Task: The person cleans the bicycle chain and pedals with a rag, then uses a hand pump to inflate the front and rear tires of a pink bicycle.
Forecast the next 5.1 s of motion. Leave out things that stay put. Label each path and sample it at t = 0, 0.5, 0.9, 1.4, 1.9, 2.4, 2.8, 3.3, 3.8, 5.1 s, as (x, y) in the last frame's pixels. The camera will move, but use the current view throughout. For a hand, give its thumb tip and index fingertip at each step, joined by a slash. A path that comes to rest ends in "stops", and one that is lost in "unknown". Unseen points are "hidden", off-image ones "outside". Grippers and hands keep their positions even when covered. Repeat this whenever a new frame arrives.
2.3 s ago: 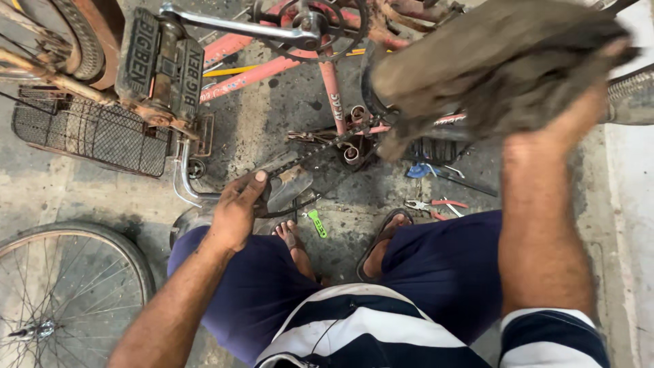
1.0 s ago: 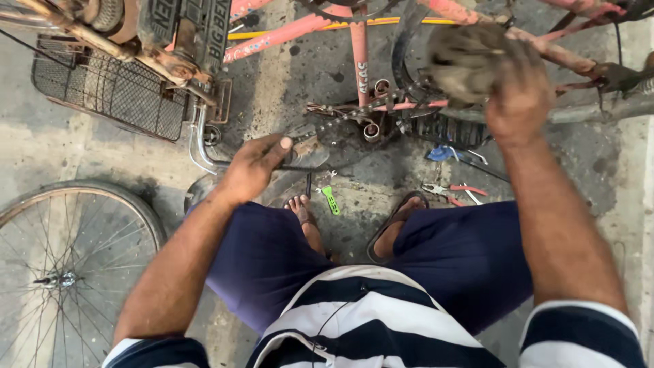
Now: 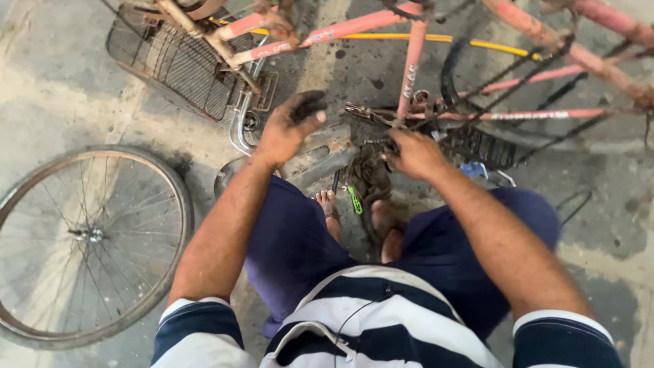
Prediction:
yellow air hose with brass nozzle: (393, 37) (393, 37) (393, 37) (393, 37) (393, 37) (324, 43) (345, 50) (329, 52) (333, 51) (318, 65)
left hand: (320, 115)/(320, 102) (115, 220)/(112, 212) (93, 275)/(95, 266) (130, 314)/(125, 304) (137, 331)/(141, 330) (150, 327)/(155, 328) (142, 324)/(148, 325) (141, 327)/(149, 329) (130, 326)/(138, 326) (49, 334)/(89, 277)
right hand: (384, 159)/(390, 134) (337, 98)/(340, 85) (345, 114)/(352, 98) (350, 94)/(358, 74) (360, 66)/(365, 24) (380, 54)/(392, 41) (350, 50)/(366, 36) (375, 62)/(391, 54) (387, 63)/(402, 59) (402, 105)/(397, 101)

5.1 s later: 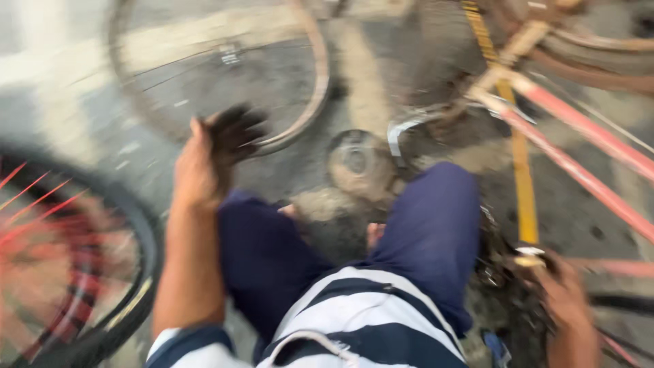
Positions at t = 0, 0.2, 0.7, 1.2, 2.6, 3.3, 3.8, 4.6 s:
dirty brown rag: hidden hidden (443, 257) (443, 257) (462, 154) (465, 160) (444, 159) (473, 160)
yellow air hose with brass nozzle: (521, 169) (505, 163) (499, 189) (550, 138) stops
left hand: (199, 125)/(247, 111) (168, 115)/(246, 94) (151, 134)/(174, 125) (205, 108)/(226, 91) (436, 145)/(475, 162) (432, 148)/(474, 161) (433, 152)/(456, 150) (422, 154)/(448, 146)
right hand: (531, 262)/(527, 252) (532, 247)/(537, 230) (359, 153)/(367, 147) (394, 275)/(437, 270) (501, 136)/(514, 138) (505, 133)/(522, 131) (468, 144)/(489, 134) (509, 137)/(532, 129)

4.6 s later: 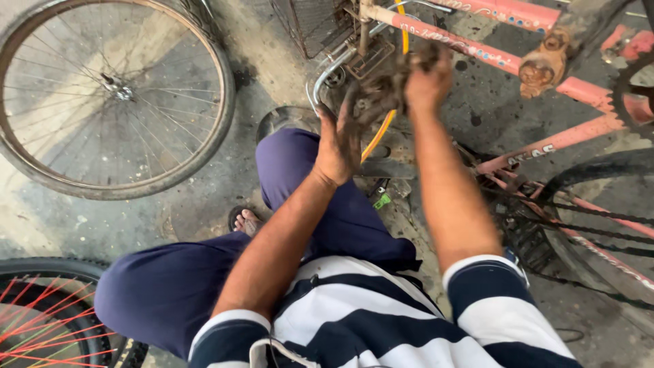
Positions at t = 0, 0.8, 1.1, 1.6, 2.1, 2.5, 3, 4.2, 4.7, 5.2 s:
dirty brown rag: (386, 87) (361, 121) (384, 81) (424, 142) stops
yellow air hose with brass nozzle: (386, 125) (386, 125) (386, 125) (386, 125) (386, 106) (379, 67) (383, 67) (350, 63) (351, 32) (365, 25)
detached rusty bicycle wheel: (121, 92) (121, 92) (121, 92) (121, 92) (121, 92) (121, 92) (121, 92) (90, 140) (49, 117) (49, 117)
red-pink bicycle with silver basket: (168, 3) (168, 3) (168, 3) (168, 3) (168, 3) (168, 3) (168, 3) (168, 3) (168, 3) outside
left hand: (317, 110)/(356, 85) (319, 114)/(341, 80) (357, 97)/(351, 66) (167, 133)/(240, 55) (57, 269)/(110, 175) (64, 271)/(113, 189) (49, 185)/(55, 155) (56, 226)/(63, 232) outside outside
right hand: (412, 45)/(432, 24) (374, 120)/(391, 95) (376, 80)/(378, 60) (335, 170)/(340, 150) (271, 185)/(268, 169) (271, 72)/(284, 53) (252, 43)/(266, 34) (278, 40)/(290, 25) (238, 14)/outside (254, 12)/(271, 9)

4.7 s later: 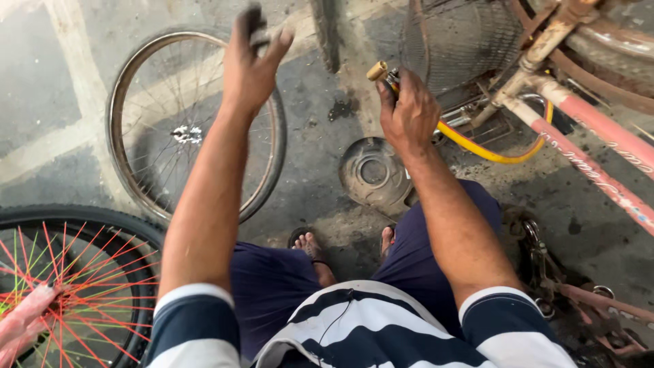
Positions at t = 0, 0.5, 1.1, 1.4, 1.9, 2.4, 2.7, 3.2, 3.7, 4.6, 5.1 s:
yellow air hose with brass nozzle: (501, 158) (523, 145) (523, 164) (521, 175) (495, 194) (486, 170) (472, 162) (495, 194) (483, 204) (507, 220) (513, 217)
red-pink bicycle with silver basket: (325, 26) (320, 23) (296, 8) outside outside (291, 23) (284, 39) (288, 79) (298, 57) outside outside
left hand: (291, 27)/outside outside (327, 131)/(297, 126) (309, 60)/(246, 37) outside unknown
right hand: (376, 78)/(397, 61) (390, 76)/(408, 74) (388, 84)/(404, 83) (366, 97)/(390, 83) (311, 158)/(329, 133) (307, 178)/(313, 153) (319, 193)/(313, 167) (349, 146)/(364, 131) (337, 180)/(343, 163) (341, 177)/(343, 158) (341, 176)/(342, 157)

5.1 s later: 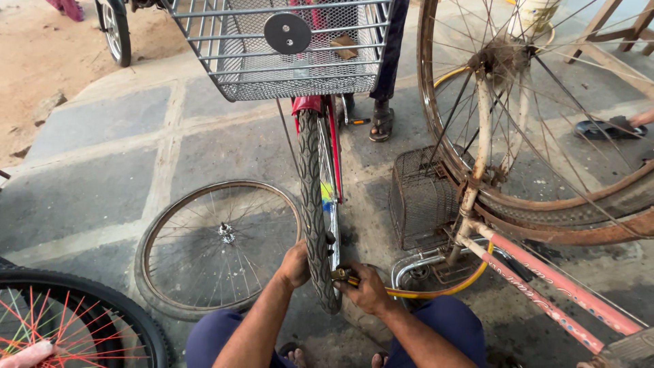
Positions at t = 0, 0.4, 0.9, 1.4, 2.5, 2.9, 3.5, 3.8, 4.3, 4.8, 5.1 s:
yellow air hose with brass nozzle: (450, 290) (451, 292) (455, 295) (455, 290) (465, 283) (474, 288) (433, 276) stops
red-pink bicycle with silver basket: (320, 148) (322, 153) (321, 177) (315, 196) (320, 191) (320, 195) (316, 199) (312, 202) stops
left hand: (319, 237)/(331, 235) (322, 239)/(333, 232) (320, 242)/(330, 236) (310, 240)/(324, 237) (311, 238)/(316, 242) (316, 244)/(319, 243) (317, 240)/(300, 228) (306, 249)/(306, 251) (289, 252)/(294, 254) (290, 248)/(296, 248) (291, 248)/(298, 245)
right hand: (336, 284)/(339, 269) (343, 277)/(345, 259) (355, 263)/(364, 245) (356, 256)/(366, 238) (372, 239)/(386, 230) (393, 227)/(403, 223) (330, 240)/(333, 249) (319, 248)/(320, 262) (311, 252)/(314, 269) stops

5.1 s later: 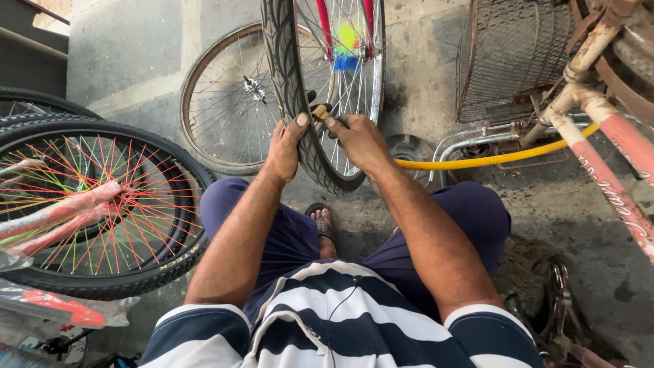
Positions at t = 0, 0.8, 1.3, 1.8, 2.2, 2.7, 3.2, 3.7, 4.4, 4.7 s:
left hand: (301, 116)/(316, 112) (302, 117)/(316, 115) (304, 117)/(316, 115) (312, 118)/(311, 102) (309, 116)/(310, 102) (310, 120)/(301, 96) (315, 115)/(303, 89) (304, 130)/(323, 140) (274, 115)/(294, 112) (302, 99)/(307, 102)
right hand: (327, 118)/(334, 137) (327, 120)/(336, 135) (329, 121)/(338, 138) (330, 122)/(337, 139) (329, 118)/(333, 136) (330, 121)/(338, 137) (337, 117)/(343, 129) (345, 118)/(355, 119) (337, 116)/(345, 95) (329, 113)/(332, 107)

